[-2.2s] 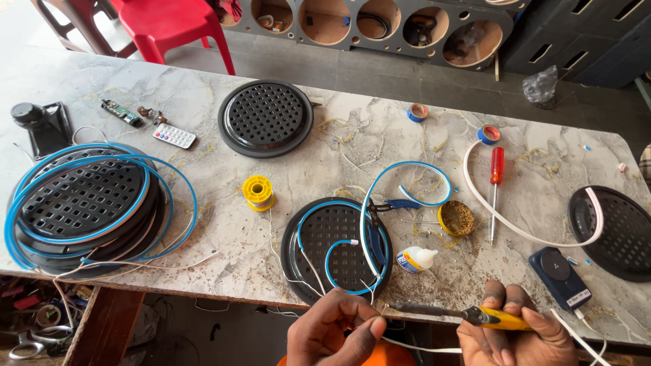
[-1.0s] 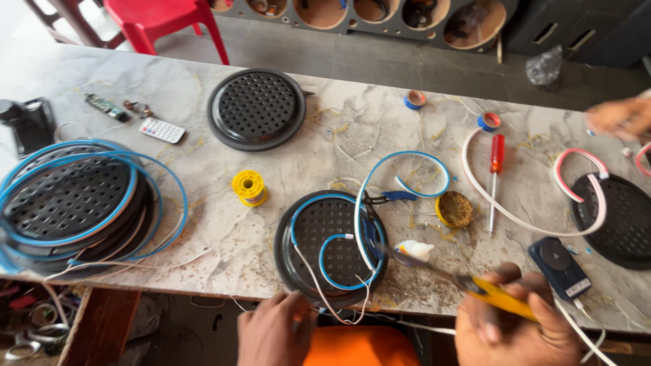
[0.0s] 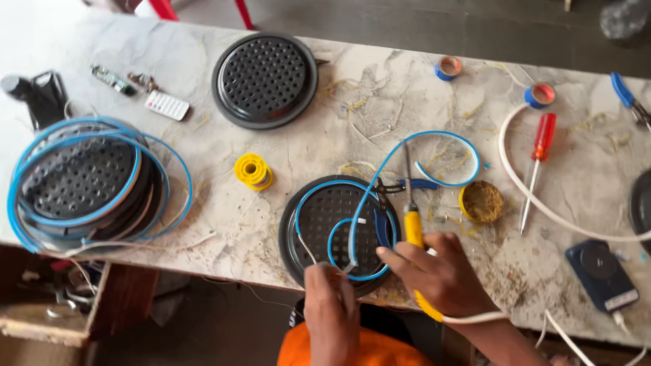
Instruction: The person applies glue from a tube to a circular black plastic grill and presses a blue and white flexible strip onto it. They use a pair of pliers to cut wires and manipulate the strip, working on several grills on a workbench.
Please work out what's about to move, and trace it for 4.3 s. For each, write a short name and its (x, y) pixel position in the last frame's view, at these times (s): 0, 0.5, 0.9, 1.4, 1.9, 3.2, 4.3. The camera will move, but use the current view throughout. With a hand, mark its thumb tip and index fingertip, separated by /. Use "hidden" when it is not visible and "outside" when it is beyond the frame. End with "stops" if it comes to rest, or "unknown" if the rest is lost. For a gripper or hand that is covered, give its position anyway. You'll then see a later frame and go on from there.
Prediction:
yellow soldering iron: (413, 224) (373, 221) (361, 225) (379, 243) (381, 242) (376, 230) (475, 332)
left hand: (344, 275)/(336, 273) (323, 268)/(322, 261) (323, 271)/(324, 266) (329, 271)/(332, 267) (338, 270)/(333, 266) (338, 275)/(335, 264) (342, 273)/(333, 277)
right hand: (405, 271)/(383, 249) (358, 257)/(342, 236) (351, 259)/(335, 245) (362, 272)/(345, 246) (368, 271)/(347, 246) (363, 263)/(351, 245) (514, 359)/(502, 336)

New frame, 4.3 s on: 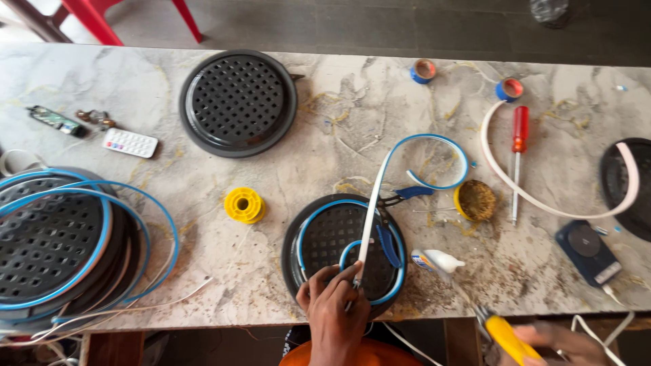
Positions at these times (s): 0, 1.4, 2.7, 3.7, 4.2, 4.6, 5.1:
yellow soldering iron: (496, 327) (434, 292) (412, 302) (412, 302) (416, 304) (435, 307) (450, 318)
right hand: (539, 348)/(523, 327) (478, 302)/(467, 307) (438, 313)/(437, 322) (443, 311)/(436, 321) (447, 314)/(440, 322) (468, 317)/(458, 325) (479, 323)/(465, 328)

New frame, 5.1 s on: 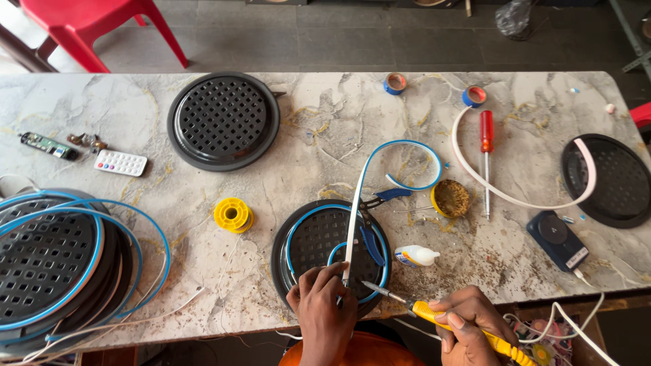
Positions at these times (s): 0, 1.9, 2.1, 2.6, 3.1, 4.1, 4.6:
yellow soldering iron: (424, 309) (423, 318) (448, 326) stops
blue and white flexible LED strip: (377, 149) (329, 176) (336, 177) (347, 227) (332, 213) (360, 206) (393, 196)
left hand: (346, 294)/(344, 296) (444, 267)/(429, 266) (517, 296)/(491, 285) outside/(572, 325) outside/(493, 312) outside/(555, 321) outside/(401, 325)
right hand: (460, 318)/(447, 324) (443, 327)/(444, 327) (563, 329)/(559, 312) (531, 315)/(526, 295) (491, 297)/(486, 281) (474, 286)/(464, 276) (469, 256)/(419, 241)

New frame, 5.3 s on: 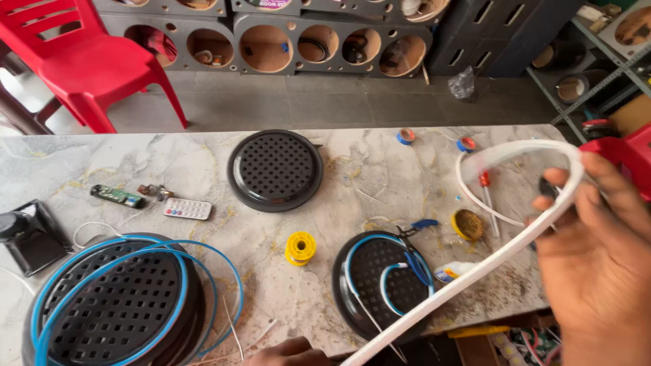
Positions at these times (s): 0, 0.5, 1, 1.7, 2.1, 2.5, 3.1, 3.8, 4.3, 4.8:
blue and white flexible LED strip: (544, 222) (294, 190) (239, 201) stops
spiral blue and white LED strip: (380, 236) (380, 236) (415, 247) (415, 250) (424, 256) (425, 257) (417, 255) (428, 258) (433, 273) (434, 273)
round black plastic grill: (382, 285) (382, 285) (382, 285) (402, 294) (409, 303) (403, 299) (402, 302) (398, 297) (400, 308) (405, 310)
blue-handled wire stripper pliers: (408, 237) (408, 237) (408, 237) (408, 237) (408, 237) (408, 237) (451, 233) (437, 227) stops
left hand: (311, 350)/(319, 327) (138, 291)/(158, 280) (175, 259)/(164, 255) (370, 278)/(372, 268) (375, 269)/(387, 249) (370, 269)/(389, 247) (373, 271)/(401, 249) (385, 260)/(409, 247) (372, 271)/(398, 252) (379, 271)/(408, 255)
right hand: (591, 198)/(596, 165) (348, 245)/(361, 228) (383, 292)/(393, 292) (420, 312)/(431, 308) (450, 354)/(464, 334) (445, 332)/(451, 325) (445, 251)/(457, 232) (435, 287)/(439, 277) (443, 355)/(459, 338) (436, 361)/(460, 336)

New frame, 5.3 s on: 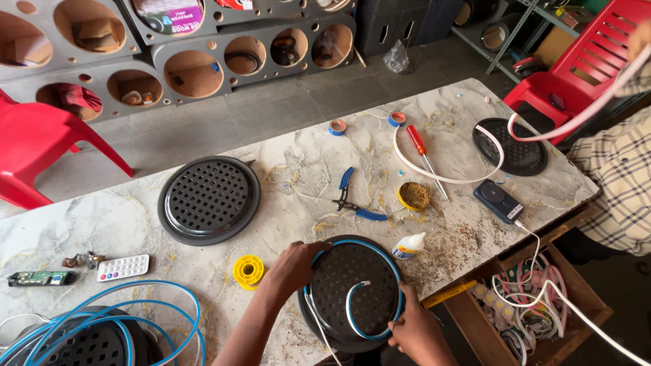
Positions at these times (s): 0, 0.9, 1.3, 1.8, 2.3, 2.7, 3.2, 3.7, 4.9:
spiral blue and white LED strip: (361, 243) (354, 235) (366, 243) (370, 243) (369, 242) (366, 242) (366, 242) (366, 244) (344, 244)
white glue bottle: (409, 245) (409, 245) (409, 245) (409, 245) (406, 234) (404, 244) (438, 228) (430, 229) (371, 242)
left hand: (310, 265)/(331, 242) (297, 271)/(322, 236) (305, 270)/(337, 241) (312, 287)/(342, 244) stops
right hand: (389, 324)/(401, 286) (402, 261)/(420, 253) (399, 288)/(404, 273) (411, 282)/(409, 264) (397, 246)/(413, 231) (402, 253)/(405, 240) (432, 236)/(439, 227) (434, 239)/(438, 225) (391, 252)/(382, 235)

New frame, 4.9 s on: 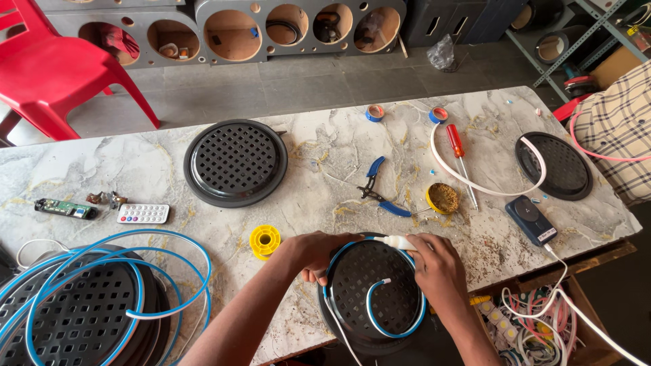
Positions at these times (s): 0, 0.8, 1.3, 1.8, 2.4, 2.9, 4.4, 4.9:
spiral blue and white LED strip: (368, 239) (365, 241) (357, 245) (355, 244) (355, 246) (377, 242) (389, 244) (387, 246)
white glue bottle: (401, 242) (396, 243) (384, 247) (373, 251) (366, 256) (366, 272) (447, 248) (447, 248)
left hand: (326, 273)/(363, 241) (323, 285)/(365, 240) (322, 282)/(364, 240) (320, 285)/(359, 240) (317, 283)/(359, 241) (320, 283)/(363, 239) (327, 280)/(363, 238) (321, 269)/(361, 240)
right hand: (416, 256)/(411, 237) (420, 254)/(407, 238) (402, 254)/(394, 241) (398, 260)/(380, 246) (392, 267)/(375, 251) (393, 280)/(372, 267) (428, 286)/(439, 284) (423, 291)/(424, 292)

